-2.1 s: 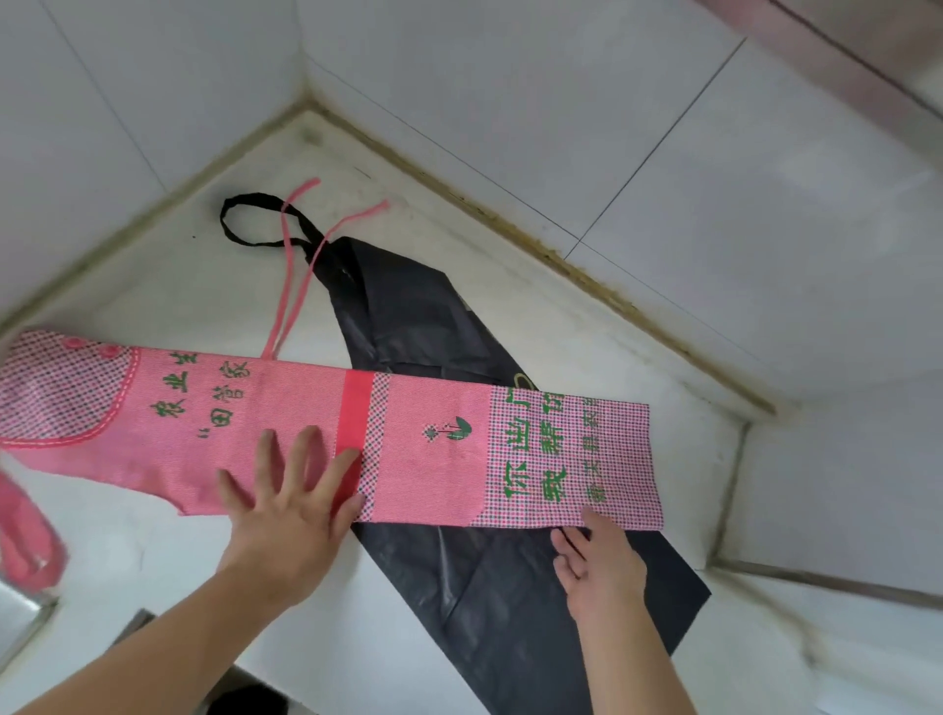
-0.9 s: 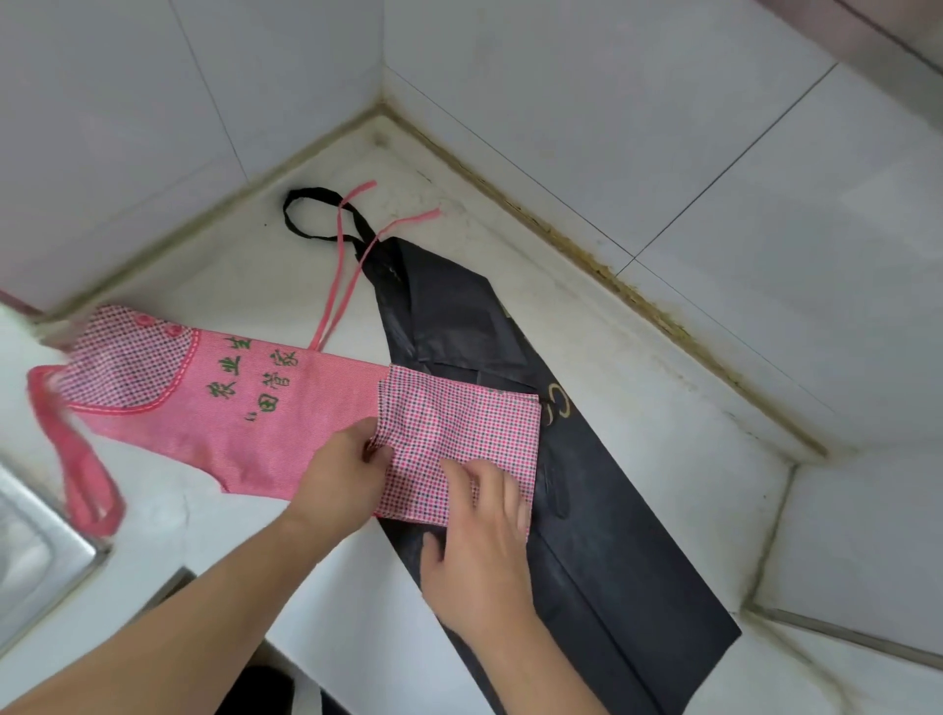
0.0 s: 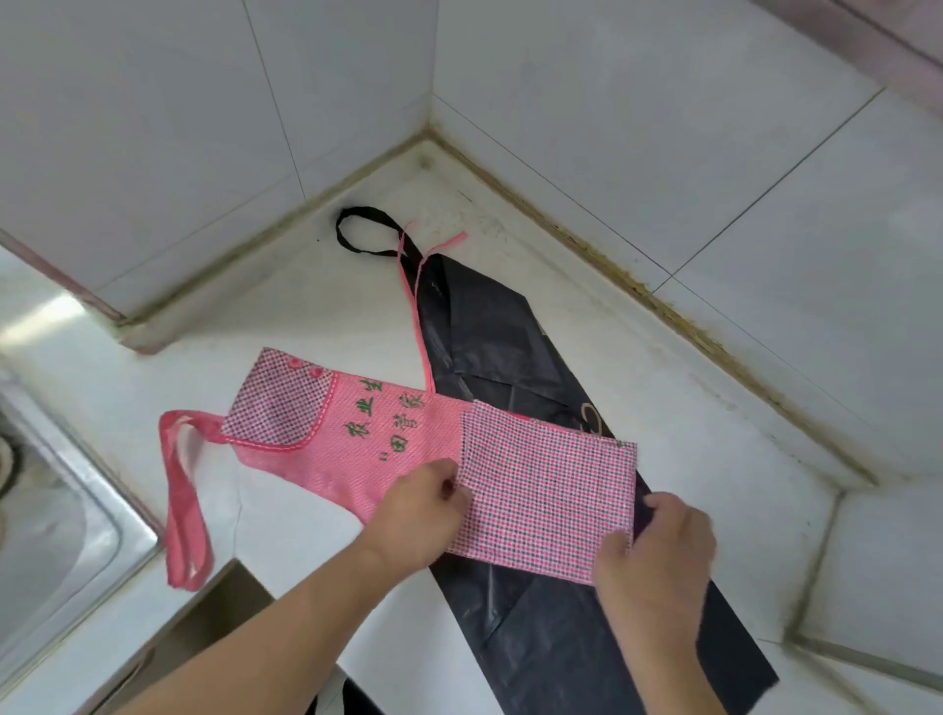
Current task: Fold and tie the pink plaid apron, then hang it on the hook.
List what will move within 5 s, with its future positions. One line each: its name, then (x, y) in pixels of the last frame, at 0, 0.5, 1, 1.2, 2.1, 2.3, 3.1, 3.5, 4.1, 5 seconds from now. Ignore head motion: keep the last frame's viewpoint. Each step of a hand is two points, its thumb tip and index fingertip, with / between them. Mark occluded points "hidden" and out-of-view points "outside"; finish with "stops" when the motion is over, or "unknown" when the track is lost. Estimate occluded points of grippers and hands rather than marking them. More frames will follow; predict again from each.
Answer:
pink plaid apron: (439, 447) (434, 470) (441, 461) (441, 461) (441, 466) (443, 466) (439, 462) (439, 447) (406, 444) (377, 461)
left hand: (468, 485)/(462, 502) (441, 376)/(423, 380) (440, 356)/(433, 352) (419, 320)/(421, 328) (435, 366)/(446, 371) (430, 358)/(439, 362) (411, 588)/(444, 627) (445, 479)/(451, 483) (359, 422)/(353, 444) (217, 473)/(220, 431)
right hand: (618, 535)/(643, 509) (488, 528)/(501, 509) (487, 528)/(503, 509) (487, 528)/(504, 508) (487, 528)/(503, 509) (490, 529)/(506, 511) (489, 530)/(503, 509) (481, 545)/(482, 527) (530, 555)/(565, 497) (479, 568)/(522, 488)

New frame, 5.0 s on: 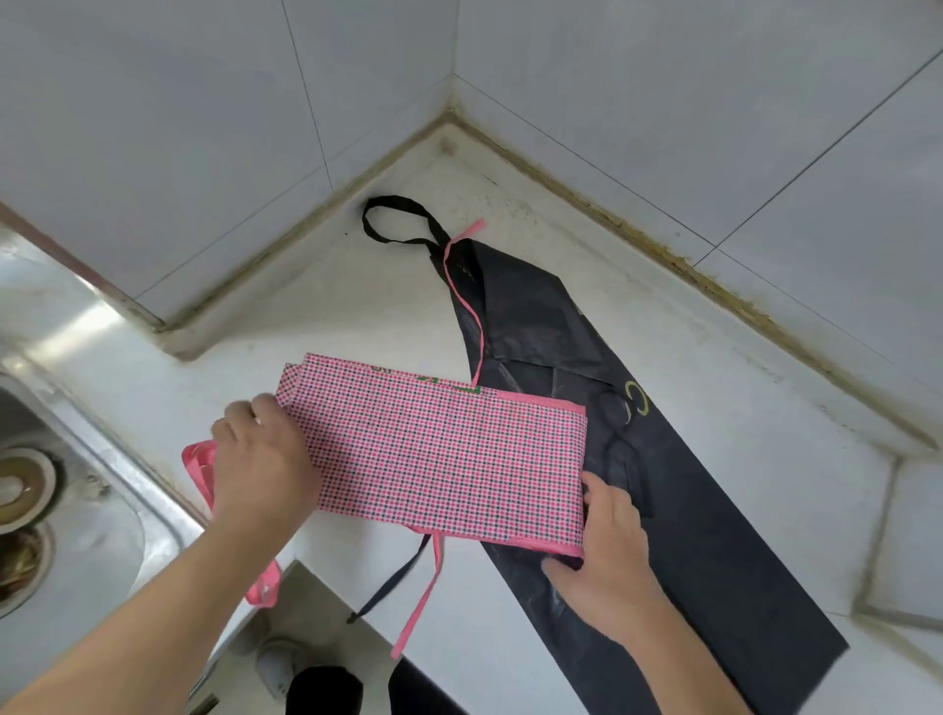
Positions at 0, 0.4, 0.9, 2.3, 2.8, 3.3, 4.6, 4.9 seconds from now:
pink plaid apron: (430, 454) (427, 449) (440, 456) (429, 450) (403, 470) (411, 458) (418, 472) (399, 470)
left hand: (273, 476)/(271, 433) (384, 456)/(366, 396) (431, 482)/(438, 431) (388, 446)/(376, 485) (324, 456)/(319, 459) (445, 517)/(432, 449) (425, 498)/(412, 435) (382, 495)/(360, 436)
right hand: (542, 556)/(578, 474) (497, 492)/(504, 437) (570, 488)/(578, 491) (369, 532)/(379, 464) (473, 496)/(477, 500) (471, 597)/(460, 598) (460, 512)/(440, 438) (438, 477)/(445, 398)

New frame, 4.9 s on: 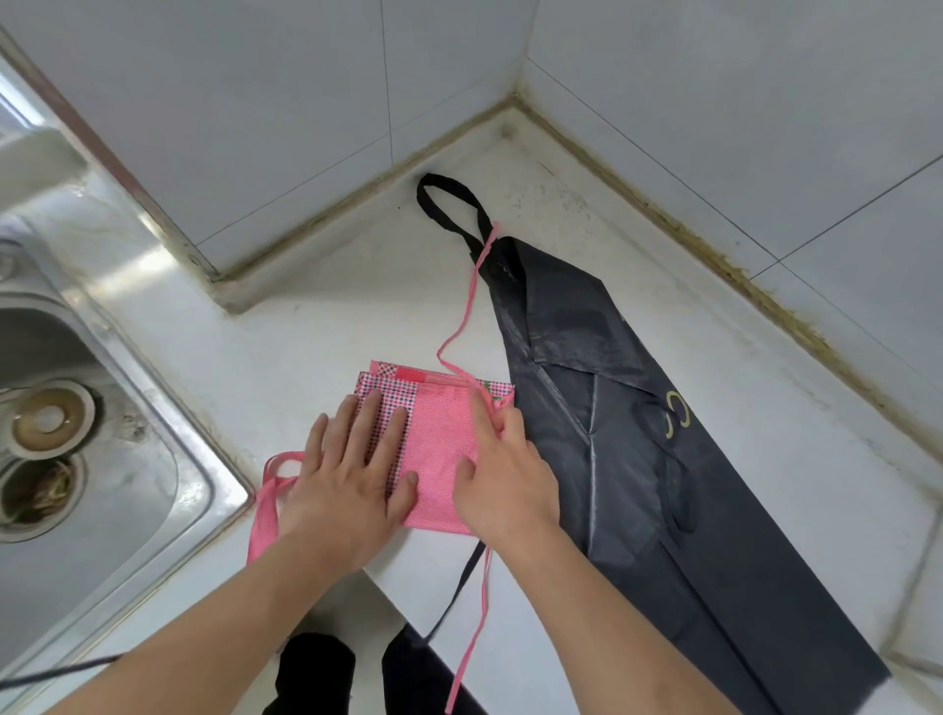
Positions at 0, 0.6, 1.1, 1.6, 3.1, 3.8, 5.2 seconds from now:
pink plaid apron: (430, 447) (449, 446) (453, 471) (407, 480) (399, 479) (420, 503) outside
left hand: (411, 469)/(394, 409) (436, 486)/(441, 433) (441, 435)/(463, 395) (417, 439)/(421, 433) (399, 552)/(426, 476) (421, 496)/(440, 502) outside
right hand: (468, 458)/(484, 381) (479, 474)/(496, 483) (489, 519)/(496, 510) (431, 583)/(426, 510) (425, 480)/(442, 463) (447, 495)/(420, 479) (137, 489)/(87, 525)

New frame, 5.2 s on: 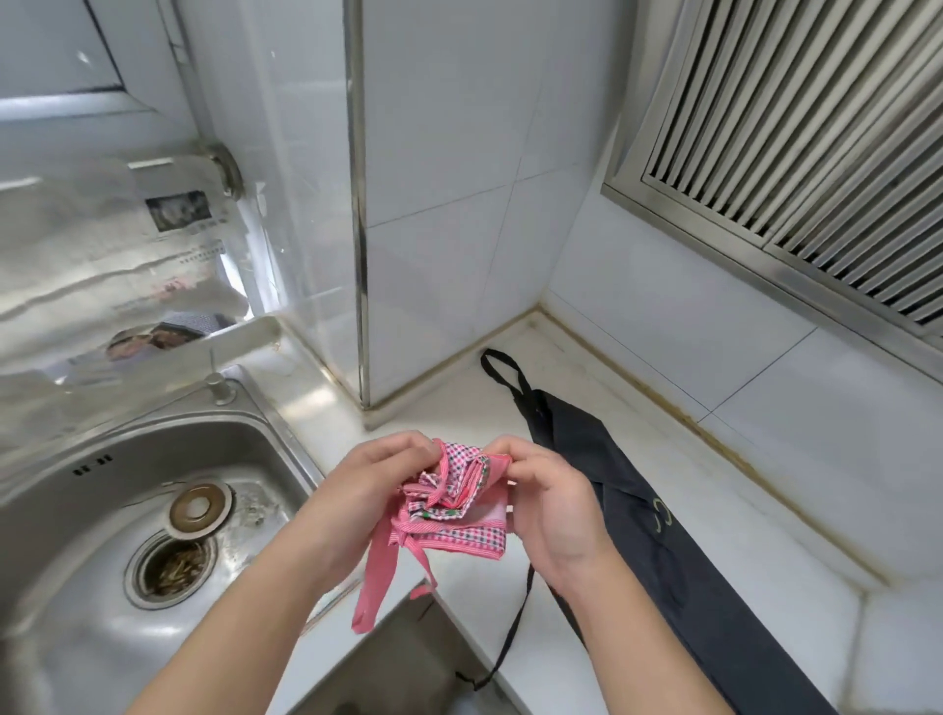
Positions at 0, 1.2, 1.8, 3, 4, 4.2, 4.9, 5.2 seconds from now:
pink plaid apron: (449, 498) (424, 384) (421, 382) (408, 397) (430, 406) (433, 415) (427, 411) (438, 424)
left hand: (448, 450)/(441, 477) (419, 387)/(421, 394) (407, 382)/(414, 397) (405, 409)/(408, 408) (426, 400)/(435, 426) (444, 405)/(449, 434) (434, 402)/(441, 422) (443, 421)/(451, 436)
right hand: (499, 468)/(476, 482) (461, 449)/(452, 462) (496, 462)/(497, 487) (479, 469)/(482, 490) (438, 455)/(423, 500) (443, 471)/(427, 519) (451, 442)/(442, 423) (476, 440)/(453, 472)

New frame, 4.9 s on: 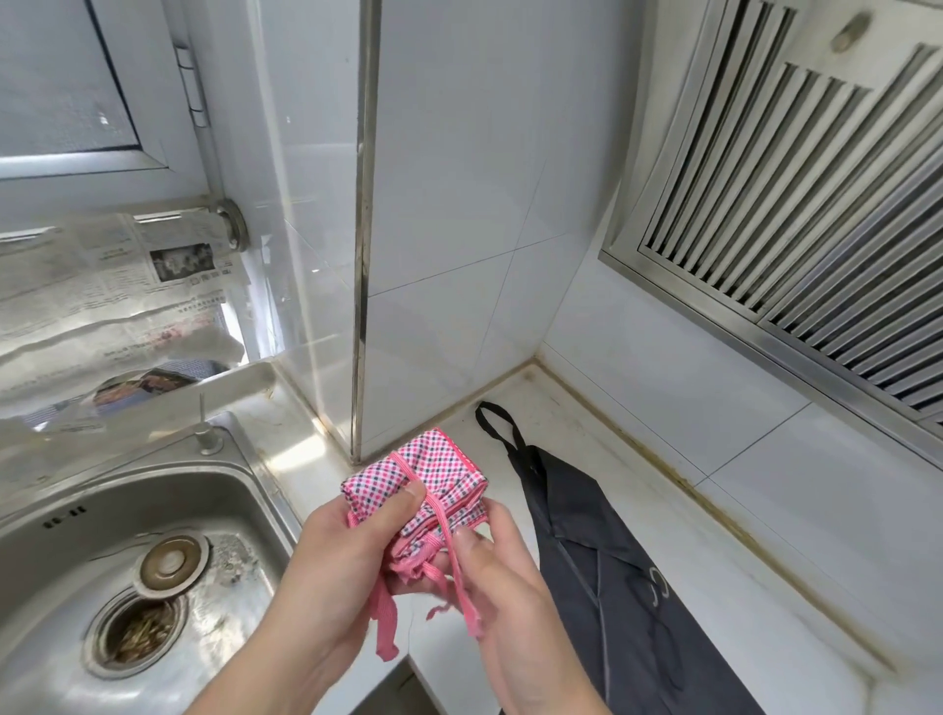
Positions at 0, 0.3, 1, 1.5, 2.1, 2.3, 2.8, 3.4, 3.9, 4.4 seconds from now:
pink plaid apron: (420, 498) (430, 511) (453, 644) (482, 650) (481, 633) (486, 624) (477, 640) (481, 618) (475, 631) (477, 647)
left hand: (427, 489)/(434, 507) (435, 507)/(443, 523) (442, 608)/(460, 602) (472, 634)/(483, 633) (483, 620)/(492, 635) (490, 637)/(494, 644) (480, 612)/(484, 642) (486, 609)/(492, 638) (485, 615)/(495, 632) (481, 617)/(494, 623)
right hand: (443, 537)/(435, 509) (470, 531)/(444, 566) (463, 619)/(476, 625) (492, 622)/(485, 637) (491, 625)/(487, 624) (485, 620)/(482, 618) (509, 640)/(497, 639) (484, 641)/(484, 645) (484, 638)/(482, 618) (481, 638)/(485, 639)

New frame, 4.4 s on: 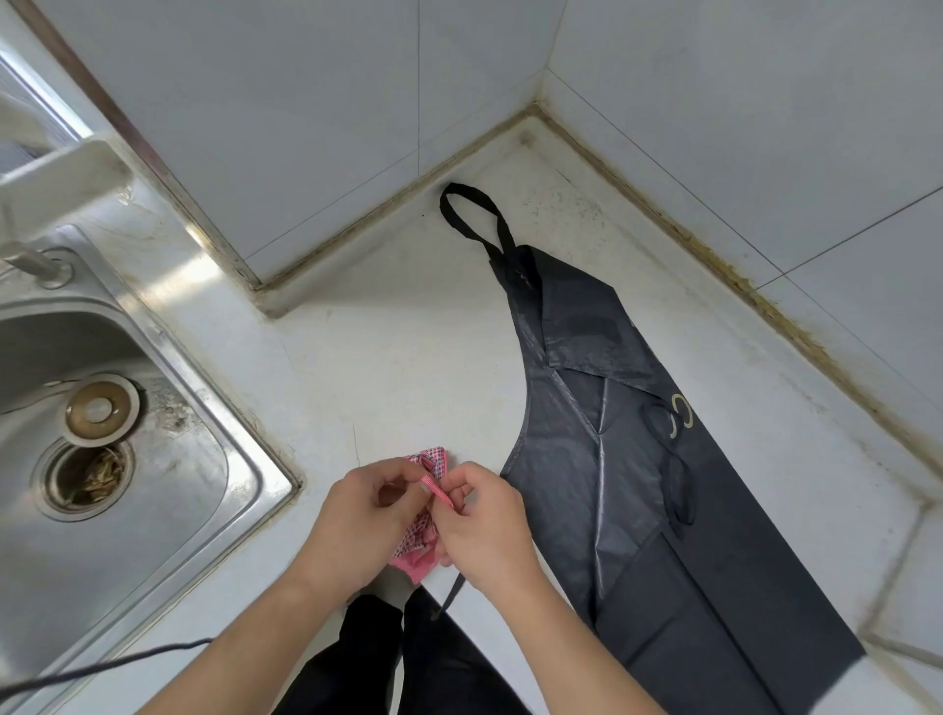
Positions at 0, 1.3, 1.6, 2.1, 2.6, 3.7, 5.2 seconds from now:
pink plaid apron: (423, 516) (426, 509) (426, 514) (419, 522) (422, 515) (433, 538) (432, 559)
left hand: (426, 483)/(443, 490) (411, 481)/(415, 504) (414, 484)/(426, 499) (363, 483)/(384, 497) (373, 493)/(366, 472) (439, 505)/(444, 525) (430, 511)/(436, 533)
right hand: (433, 499)/(436, 503) (469, 485)/(450, 492) (454, 494)/(450, 514) (497, 502)/(482, 505) (510, 519)/(509, 529) (477, 503)/(475, 512) (459, 515)/(455, 520)

